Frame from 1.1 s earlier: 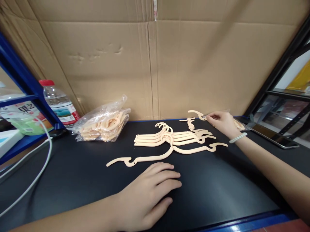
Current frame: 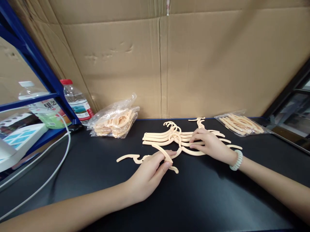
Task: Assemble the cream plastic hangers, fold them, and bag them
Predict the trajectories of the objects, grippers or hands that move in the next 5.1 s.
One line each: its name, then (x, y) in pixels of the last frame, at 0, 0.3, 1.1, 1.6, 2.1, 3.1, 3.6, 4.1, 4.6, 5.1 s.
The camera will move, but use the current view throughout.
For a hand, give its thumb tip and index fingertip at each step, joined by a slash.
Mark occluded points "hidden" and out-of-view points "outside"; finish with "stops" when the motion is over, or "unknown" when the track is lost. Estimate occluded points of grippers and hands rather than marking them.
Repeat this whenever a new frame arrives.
cream hanger end piece: (167, 157) (167, 158) (127, 124) (130, 120) (134, 122) (139, 125) (133, 127) (137, 124) (127, 167) (134, 158)
cream plastic hanger body: (177, 137) (182, 124) (194, 116) (194, 117) (195, 122) (193, 128) (185, 126) (194, 115) (182, 150) (185, 151)
left hand: (170, 162)/(173, 168) (171, 163)/(175, 169) (143, 125)/(137, 129) (145, 126)/(144, 128) (146, 128)/(146, 131) (152, 135)/(145, 138) (150, 134)/(142, 136) (169, 162)/(163, 161) (162, 170)/(177, 171) (164, 174)/(183, 166)
right hand: (189, 144)/(191, 146) (197, 131)/(199, 132) (203, 130)/(200, 129) (205, 129)/(202, 127) (204, 130)/(201, 127) (203, 134)/(199, 131) (200, 138)/(196, 136) (204, 130)/(201, 128) (204, 160)/(204, 163) (209, 155)/(207, 158)

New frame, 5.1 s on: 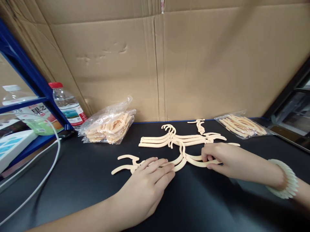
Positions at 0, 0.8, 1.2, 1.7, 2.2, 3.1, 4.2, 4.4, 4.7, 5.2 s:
cream hanger end piece: (129, 168) (133, 155) (130, 160) stops
cream plastic hanger body: (185, 159) (181, 151) (182, 155) stops
cream hanger end piece: (201, 128) (201, 128) (201, 128) (202, 127) (202, 126) (161, 160) (155, 161) (157, 160) (153, 157) (130, 138)
cream plastic hanger body: (173, 138) (173, 138) (173, 138) (173, 138) (173, 138) (173, 138) (171, 133) (173, 126) (183, 113) (197, 123)
left hand: (162, 187)/(183, 177) (162, 182)/(175, 166) (160, 181)/(175, 170) (163, 182)/(179, 180) (163, 183)/(180, 181) (175, 168)/(171, 166) (171, 164)/(166, 165) (170, 163)/(164, 165) (164, 157)/(161, 161) (151, 142)/(149, 142)
right hand: (211, 161)/(209, 165) (206, 155)/(202, 157) (205, 138)/(202, 139) (201, 127)/(195, 129) (203, 124)/(197, 124) (183, 175)/(172, 176) (192, 137)/(194, 138) (196, 132)/(197, 133) (201, 125)/(204, 126) (212, 133)/(208, 133)

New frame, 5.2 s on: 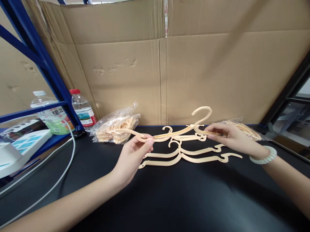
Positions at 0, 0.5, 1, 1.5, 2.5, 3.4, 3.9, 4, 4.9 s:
cream hanger end piece: (138, 135) (140, 129) (141, 133) (140, 134) (132, 136) (135, 173) (137, 162) (138, 160) (137, 156)
cream plastic hanger body: (194, 126) (196, 128) (188, 129) (192, 131) (182, 125) (182, 156) (182, 153) stops
left hand: (155, 139)/(153, 140) (153, 138)/(151, 139) (153, 144)/(148, 143) (152, 143)/(147, 143) (148, 141)/(143, 141) (175, 204)/(189, 191) (175, 201)/(181, 179) (174, 201)/(181, 177) (174, 197)/(182, 185)
right hand: (206, 135)/(204, 136) (206, 137)/(203, 136) (204, 138)/(200, 138) (205, 138)/(201, 136) (199, 139)/(199, 141) (212, 164)/(210, 166) (210, 158)/(211, 160) (210, 158)/(211, 160) (211, 132)/(209, 133)

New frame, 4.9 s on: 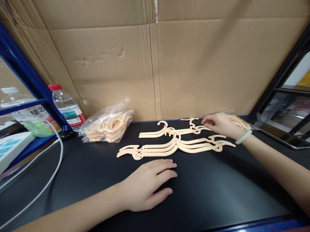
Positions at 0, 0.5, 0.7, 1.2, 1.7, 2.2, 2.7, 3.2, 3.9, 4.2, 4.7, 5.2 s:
cream hanger end piece: (192, 124) (192, 125) (190, 124) (176, 128) (143, 149) (142, 147) (133, 139) (129, 126) (136, 128) (136, 127) (140, 128) (136, 130)
cream plastic hanger body: (165, 130) (165, 130) (165, 130) (165, 130) (165, 130) (164, 127) (180, 107) (188, 127) (190, 126) (192, 127) (191, 127) (191, 131)
left hand: (170, 192)/(178, 179) (169, 190)/(179, 180) (169, 190)/(179, 181) (175, 174)/(176, 157) (157, 150)/(156, 155) (159, 151)/(155, 155) (152, 145)/(151, 145) (142, 133)/(141, 136) (147, 137)/(145, 139) (144, 136)/(143, 139) (146, 139)/(145, 142) (148, 141)/(143, 143)
right hand: (205, 125)/(203, 126) (190, 127)/(188, 129) (188, 126)/(188, 129) (188, 121)/(189, 120) (177, 130)/(175, 131) (180, 132)/(182, 133) (193, 120)/(190, 117) (201, 133)/(196, 130) (203, 132)/(199, 130) (203, 133)/(199, 130) (203, 133)/(198, 131) (201, 136)/(196, 133)

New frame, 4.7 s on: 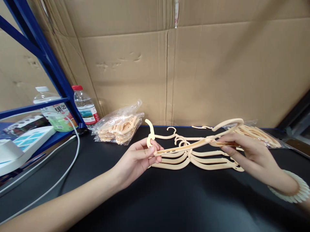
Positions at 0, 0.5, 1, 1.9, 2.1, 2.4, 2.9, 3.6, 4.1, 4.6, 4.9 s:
cream hanger end piece: (152, 133) (147, 135) (141, 136) (142, 172) (142, 165) (142, 165) (143, 158) (138, 160) stops
cream plastic hanger body: (209, 139) (209, 143) (198, 138) (192, 159) (194, 162) (191, 160) (189, 155) stops
left hand: (159, 147)/(157, 151) (161, 150)/(155, 151) (158, 146)/(152, 147) (183, 219)/(202, 200) (179, 214)/(194, 198) (175, 205)/(186, 189) (177, 203)/(182, 181) (175, 199)/(185, 184) (176, 199)/(189, 194) (174, 204)/(190, 198) (176, 197)/(187, 191)
right hand: (223, 147)/(218, 144) (220, 150)/(214, 146) (216, 152)/(211, 149) (216, 167)/(217, 171) (217, 169)/(217, 172) (217, 167)/(215, 167) (215, 163)/(212, 161) (219, 145)/(218, 149) (207, 126)/(208, 125) (206, 128)/(207, 127) (204, 127)/(206, 129)

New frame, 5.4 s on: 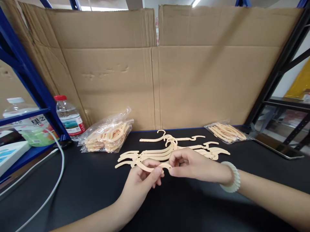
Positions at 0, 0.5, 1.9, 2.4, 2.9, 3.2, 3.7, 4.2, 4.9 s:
cream hanger end piece: (153, 168) (150, 168) (142, 150) (137, 143) (138, 133) (138, 130) (133, 135) (135, 137) (138, 139)
cream plastic hanger body: (164, 137) (164, 136) (191, 131) (189, 134) (189, 136) (190, 137) (191, 137) (192, 142) (193, 146)
left hand: (164, 166)/(164, 168) (165, 170)/(158, 172) (154, 154)/(147, 160) (142, 154)/(141, 155) (146, 143)/(140, 149) (145, 143)/(140, 146) (145, 144)/(142, 144) (147, 145)/(145, 149) (149, 149)/(148, 152)
right hand: (169, 173)/(173, 173) (180, 139)/(180, 140) (201, 145)/(198, 145) (199, 148)/(197, 149) (199, 149)/(195, 150) (198, 150)/(195, 151) (200, 149)/(197, 149) (201, 149)/(196, 148) (202, 151)/(196, 148)

